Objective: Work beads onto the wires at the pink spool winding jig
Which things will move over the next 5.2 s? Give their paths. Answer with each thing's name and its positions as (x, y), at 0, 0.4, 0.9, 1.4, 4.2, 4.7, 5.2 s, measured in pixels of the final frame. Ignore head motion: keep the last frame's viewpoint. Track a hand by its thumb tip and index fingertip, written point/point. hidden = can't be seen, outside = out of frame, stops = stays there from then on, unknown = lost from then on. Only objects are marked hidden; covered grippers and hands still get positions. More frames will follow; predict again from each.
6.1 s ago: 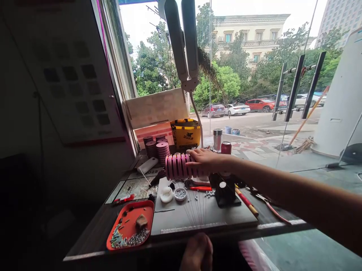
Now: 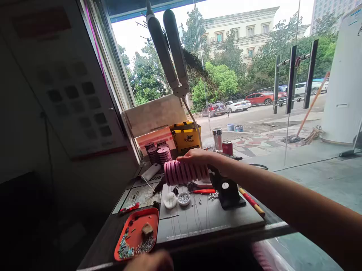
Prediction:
bunch of thin wires: (191, 220) (190, 216) (190, 218) (190, 215) (186, 214) (185, 213) hidden
left hand: (160, 228)/(164, 224) (172, 183)/(177, 191) (178, 188)/(184, 201) (179, 191)/(182, 204) (214, 196)/(219, 188) (213, 197)/(217, 186) (185, 193)/(193, 191)
right hand: (178, 160)/(189, 165) (177, 161)/(188, 166) (177, 162)/(188, 167) (179, 165)/(188, 166) (183, 164)/(189, 164) (182, 163)/(188, 163) (211, 178)/(207, 176)

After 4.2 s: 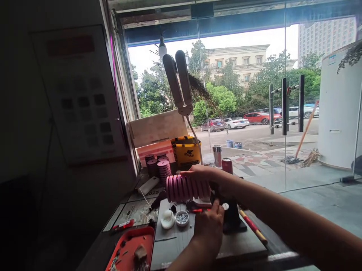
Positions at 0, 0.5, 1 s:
left hand: (216, 217)/(220, 209) (215, 218)/(219, 206) (188, 211)/(195, 209)
right hand: (185, 179)/(191, 180) (185, 179)/(190, 179) (214, 197)/(209, 194)

